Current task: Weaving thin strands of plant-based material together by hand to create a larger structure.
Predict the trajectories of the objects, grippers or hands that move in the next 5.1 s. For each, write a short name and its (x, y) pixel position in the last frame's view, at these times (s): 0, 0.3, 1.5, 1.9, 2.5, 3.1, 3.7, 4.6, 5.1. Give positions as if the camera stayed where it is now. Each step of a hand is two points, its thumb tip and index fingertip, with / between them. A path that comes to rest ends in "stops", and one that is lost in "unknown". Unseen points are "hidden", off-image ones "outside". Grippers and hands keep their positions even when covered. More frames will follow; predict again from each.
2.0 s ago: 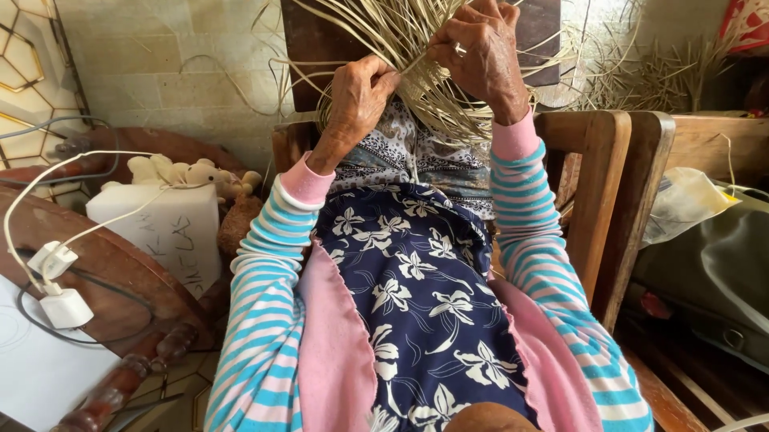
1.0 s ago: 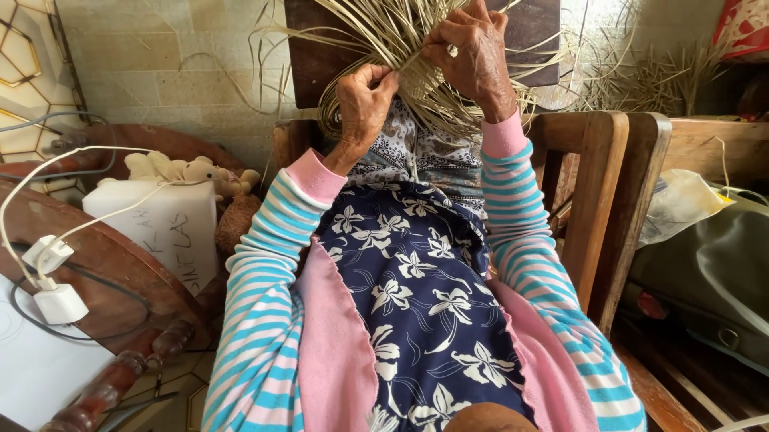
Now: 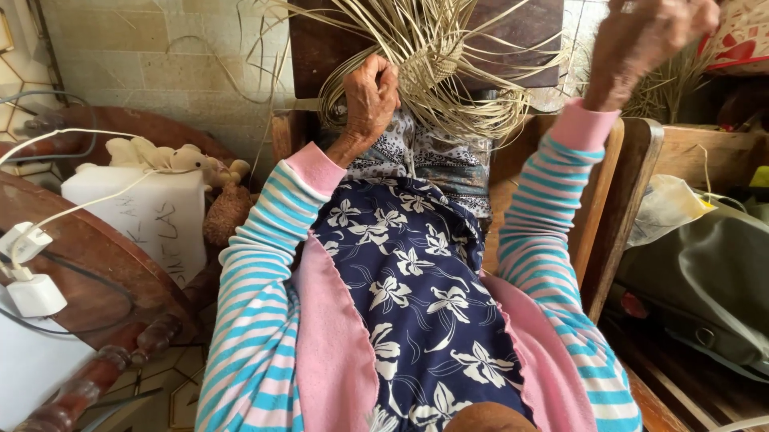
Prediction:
left hand: (388, 67)/(393, 84) (391, 66)/(396, 80) (408, 65)/(398, 67) (395, 65)/(399, 69) (404, 63)/(401, 65) (395, 66)/(407, 57) (416, 60)/(412, 60) (407, 62)/(404, 57) (418, 62)/(401, 71)
right hand: outside (528, 34)/(548, 14) (394, 75)/(397, 62) (400, 81)/(402, 72) (401, 46)/(402, 48) (410, 74)/(411, 73) (407, 43)/(408, 37) (415, 47)/(410, 35) (417, 56)/(417, 54)

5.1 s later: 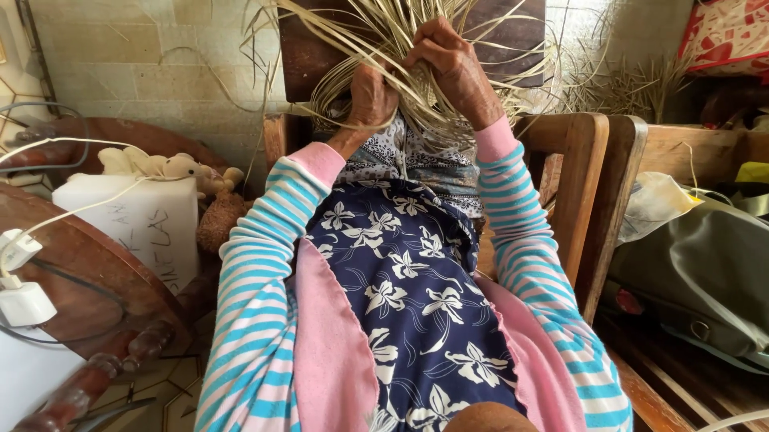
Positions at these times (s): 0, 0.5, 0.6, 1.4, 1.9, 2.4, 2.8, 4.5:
left hand: (407, 69)/(391, 77) (392, 76)/(385, 65) (388, 71)/(389, 73) (404, 85)/(382, 74) (382, 78)/(389, 80) (405, 69)/(404, 71) (398, 71)/(400, 77) (405, 61)/(397, 72)
right hand: (405, 61)/(404, 59) (415, 65)/(412, 70) (425, 64)/(425, 78) (414, 49)/(409, 41) (419, 64)/(412, 68) (497, 20)/(493, 17) (417, 140)/(433, 96) (593, 104)/(612, 82)

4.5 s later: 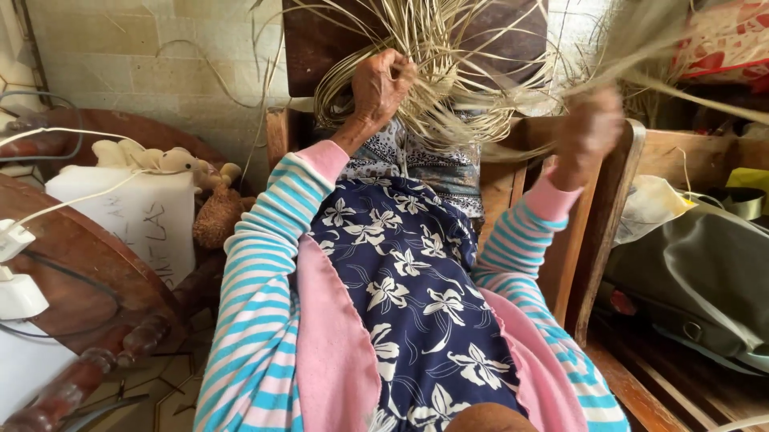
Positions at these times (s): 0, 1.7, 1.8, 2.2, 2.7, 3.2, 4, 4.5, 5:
single long straw strand: hidden hidden hidden hidden hidden hidden (327, 111) (274, 92) (393, 161)
left hand: (412, 59)/(403, 70) (293, 45)/(279, 89) (293, 45)/(279, 89) (354, 124)/(342, 127) (348, 113)/(344, 121) (344, 111)/(346, 119) (339, 155)/(332, 160) (265, 129)/(257, 137) (396, 158)/(389, 164)
right hand: (596, 106)/(616, 85) (465, 130)/(460, 111) (464, 129)/(461, 110) (443, 134)/(456, 105) (445, 136)/(452, 117) (444, 137)/(447, 123) (385, 169)/(377, 147) (610, 305)/(605, 326) (401, 161)/(398, 159)

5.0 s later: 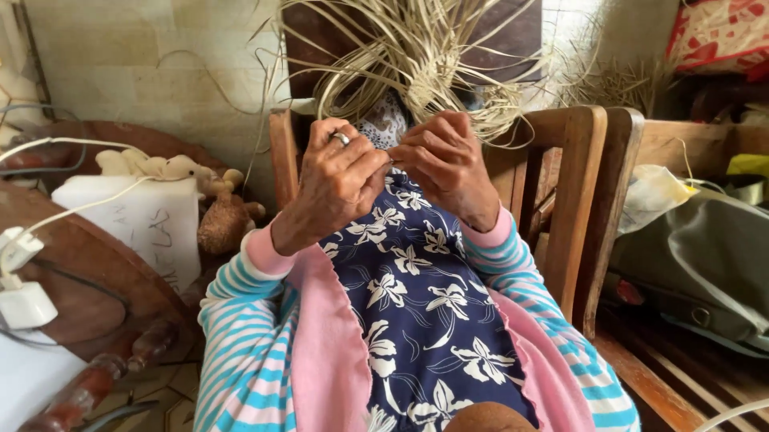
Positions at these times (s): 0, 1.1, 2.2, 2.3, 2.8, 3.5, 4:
single long straw strand: (387, 158) (143, 113) (313, 187) (337, 140) (385, 88) (384, 87) (199, 73)
left hand: (390, 156)/(383, 162) outside unknown
right hand: (394, 158)/(391, 156) (626, 98)/(615, 99) (549, 249)/(567, 253) (675, 201)/(672, 208) (421, 103)/(421, 87) (461, 68)/(458, 76) (636, 45)/(636, 31)

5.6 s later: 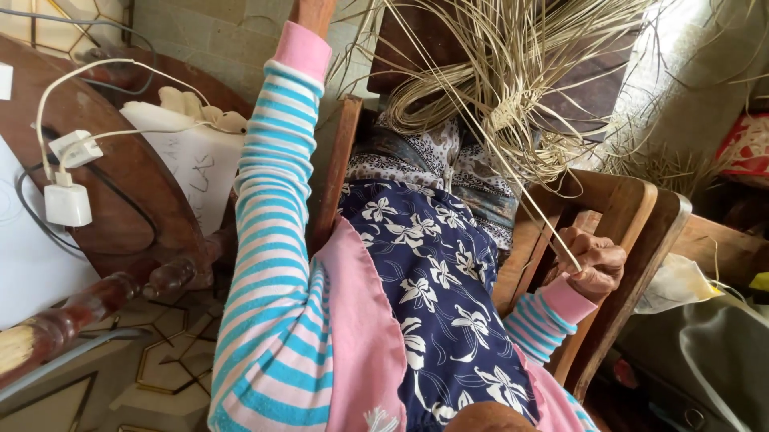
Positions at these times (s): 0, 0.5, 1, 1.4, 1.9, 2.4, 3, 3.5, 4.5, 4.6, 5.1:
single long straw strand: (481, 132) (481, 131) (530, 109) (525, 111) (507, 102) (506, 99) hidden hidden hidden hidden hidden
right hand: (579, 253)/(565, 237) (602, 264)/(588, 252) (561, 144)/(558, 150) (551, 99)/(551, 109) (528, 92)/(528, 96) (531, 89)/(529, 96) (691, 118)/(722, 114) (518, 124)/(527, 109) (484, 162)/(492, 132) (503, 158)/(503, 130) (688, 165)/(706, 136)

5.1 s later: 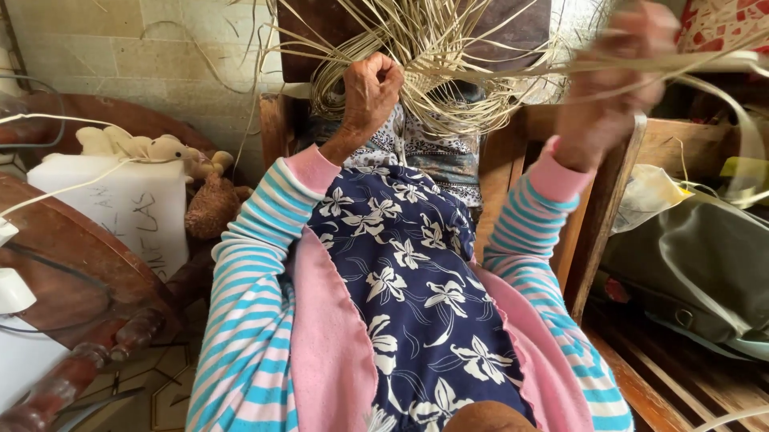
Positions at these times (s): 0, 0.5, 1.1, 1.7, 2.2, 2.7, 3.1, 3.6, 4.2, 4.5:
left hand: (394, 66)/(393, 81) (403, 67)/(397, 74) (398, 73)/(399, 76) (407, 70)/(403, 72) (398, 73)/(404, 66) (390, 75)/(398, 69) (408, 70)/(408, 67) (411, 71)/(415, 73) (413, 80)/(403, 69) (423, 72)/(410, 79)
right hand: (627, 69)/(640, 32) (400, 74)/(402, 66) (405, 80)/(409, 76) (411, 42)/(412, 44) (411, 64)/(413, 64) (415, 70)/(415, 72) (403, 52)/(408, 49) (415, 58)/(418, 63) (412, 53)/(410, 46) (409, 58)/(410, 58)

